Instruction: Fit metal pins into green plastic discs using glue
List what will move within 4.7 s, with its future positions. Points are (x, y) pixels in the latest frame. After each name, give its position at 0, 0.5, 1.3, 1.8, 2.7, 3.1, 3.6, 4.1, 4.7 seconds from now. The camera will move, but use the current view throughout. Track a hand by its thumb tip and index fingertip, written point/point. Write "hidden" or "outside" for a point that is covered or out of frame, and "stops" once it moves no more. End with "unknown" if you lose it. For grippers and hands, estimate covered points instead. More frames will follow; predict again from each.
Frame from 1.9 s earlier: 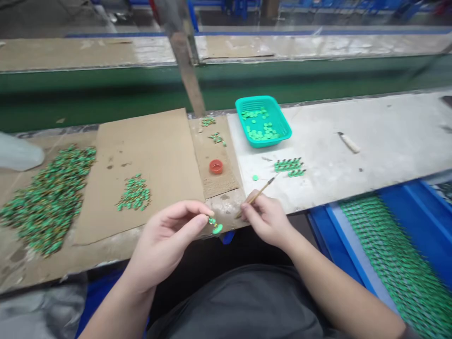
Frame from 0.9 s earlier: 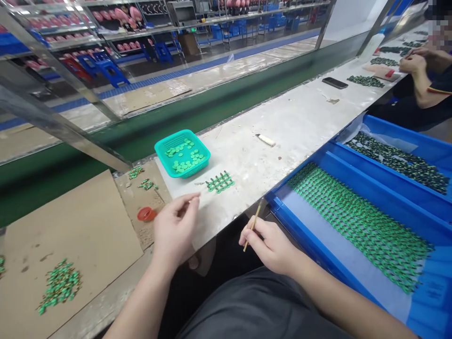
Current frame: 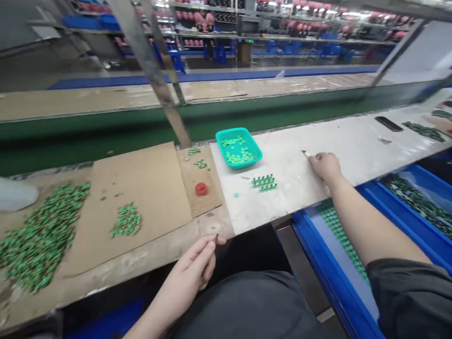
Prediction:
wooden glue applicator with metal tip: (212, 249) (188, 297) (181, 338) outside (186, 336) outside (189, 334) (195, 314) (200, 307)
white-handled utility knife: (311, 158) (304, 183) (216, 292) (217, 292) (219, 285) (223, 277) (223, 279) (221, 290) (225, 282)
left hand: (216, 239)/(220, 243) (201, 255)/(208, 268) (197, 297)/(198, 326) (200, 298)/(201, 323) (200, 296)/(204, 320) (199, 298)/(203, 322) (204, 299)/(205, 316) (205, 300)/(205, 316) (206, 300)/(202, 326)
right hand: (310, 156)/(312, 155) (296, 185)/(296, 186) (207, 289)/(218, 298) (211, 289)/(222, 300) (211, 287)/(221, 298) (214, 281)/(223, 294) (214, 284)/(223, 299) (212, 292)/(220, 304) (215, 285)/(224, 299)

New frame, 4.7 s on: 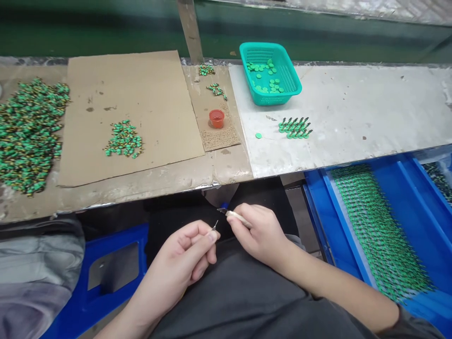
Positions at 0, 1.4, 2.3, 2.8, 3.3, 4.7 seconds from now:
wooden glue applicator with metal tip: (210, 234) (212, 232) (213, 232) (213, 233) (214, 232) (204, 252)
white-handled utility knife: (237, 218) (236, 222) (237, 223) (233, 227) stops
left hand: (218, 229)/(211, 250) (219, 228)/(211, 246) (218, 228)/(215, 246) (217, 229)/(217, 242) stops
right hand: (228, 218)/(236, 232) (229, 219)/(234, 229) (227, 222)/(232, 231) (225, 223)/(232, 234) stops

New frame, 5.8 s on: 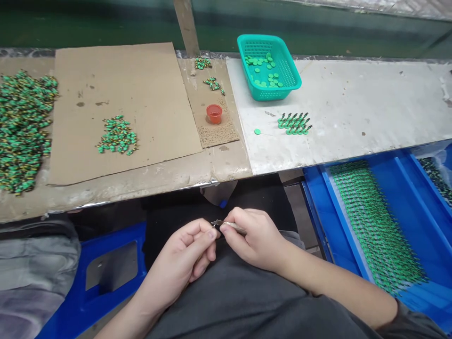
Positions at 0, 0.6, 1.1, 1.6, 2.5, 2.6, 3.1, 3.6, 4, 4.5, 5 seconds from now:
white-handled utility knife: (233, 227) (233, 229) (233, 229) (239, 217) (232, 230) (231, 231) (237, 223) (235, 233) (233, 231) (235, 225) (235, 229)
left hand: (218, 227)/(211, 252) (227, 231)/(213, 248) (225, 232)/(213, 247) (226, 232)/(215, 247) (217, 230)/(209, 252) (218, 231)/(209, 251) (222, 234)/(213, 251) stops
right hand: (222, 227)/(229, 235) (223, 227)/(231, 237) (223, 230)/(233, 239) (231, 217)/(235, 226) (220, 238)/(223, 234) (219, 238)/(223, 234) (224, 228)/(233, 231) (220, 234)/(229, 235) (220, 236)/(229, 237) (222, 228)/(231, 232) (221, 231)/(229, 234)

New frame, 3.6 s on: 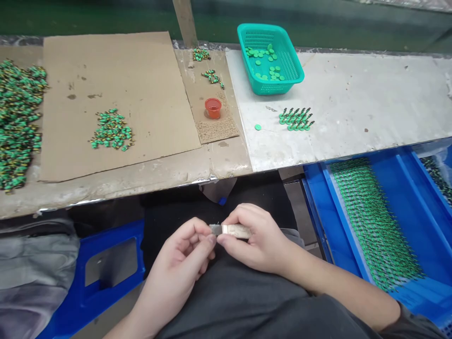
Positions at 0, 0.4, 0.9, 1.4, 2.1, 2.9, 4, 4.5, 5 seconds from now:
wooden glue applicator with metal tip: (213, 235) (213, 234) (213, 232) (213, 234) (213, 234) (210, 236) (208, 243) (207, 249) (209, 244)
white-handled utility knife: (234, 231) (232, 229) (235, 223) (234, 228) (238, 220) (239, 219) (232, 228) (235, 222) (233, 231)
left hand: (220, 232)/(210, 244) (221, 234)/(210, 245) (220, 233)/(211, 243) (222, 233)/(211, 243) (222, 233)/(210, 245) (218, 230)/(208, 255) (217, 228)/(210, 258) (213, 227)/(207, 258) (216, 230)/(202, 264)
right hand: (219, 233)/(229, 234) (218, 234)/(228, 235) (221, 227)/(230, 230) (220, 230)/(228, 232) (222, 228)/(230, 230) (222, 226)/(230, 228) (217, 234)/(226, 234) (220, 228)/(228, 231) (214, 241)/(225, 239)

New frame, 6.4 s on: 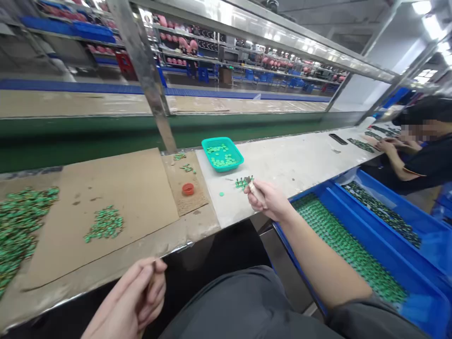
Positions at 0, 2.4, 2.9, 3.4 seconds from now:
white-handled utility knife: (255, 191) (196, 170) (128, 169) (118, 174)
right hand: (247, 178)/(246, 191) (164, 144)/(178, 162) (91, 170)/(103, 165) (102, 219)/(84, 207)

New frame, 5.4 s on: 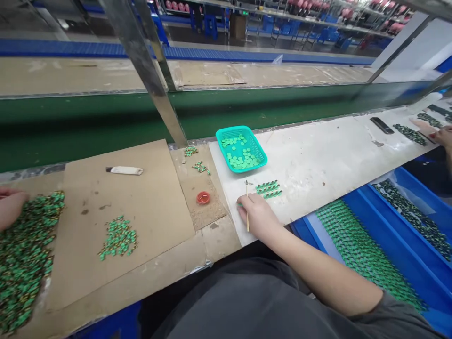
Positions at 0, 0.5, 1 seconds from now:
wooden glue applicator with metal tip: (247, 206) (242, 228) (248, 228)
right hand: (239, 208)/(236, 212) (228, 229)/(226, 228) (231, 219)/(223, 215)

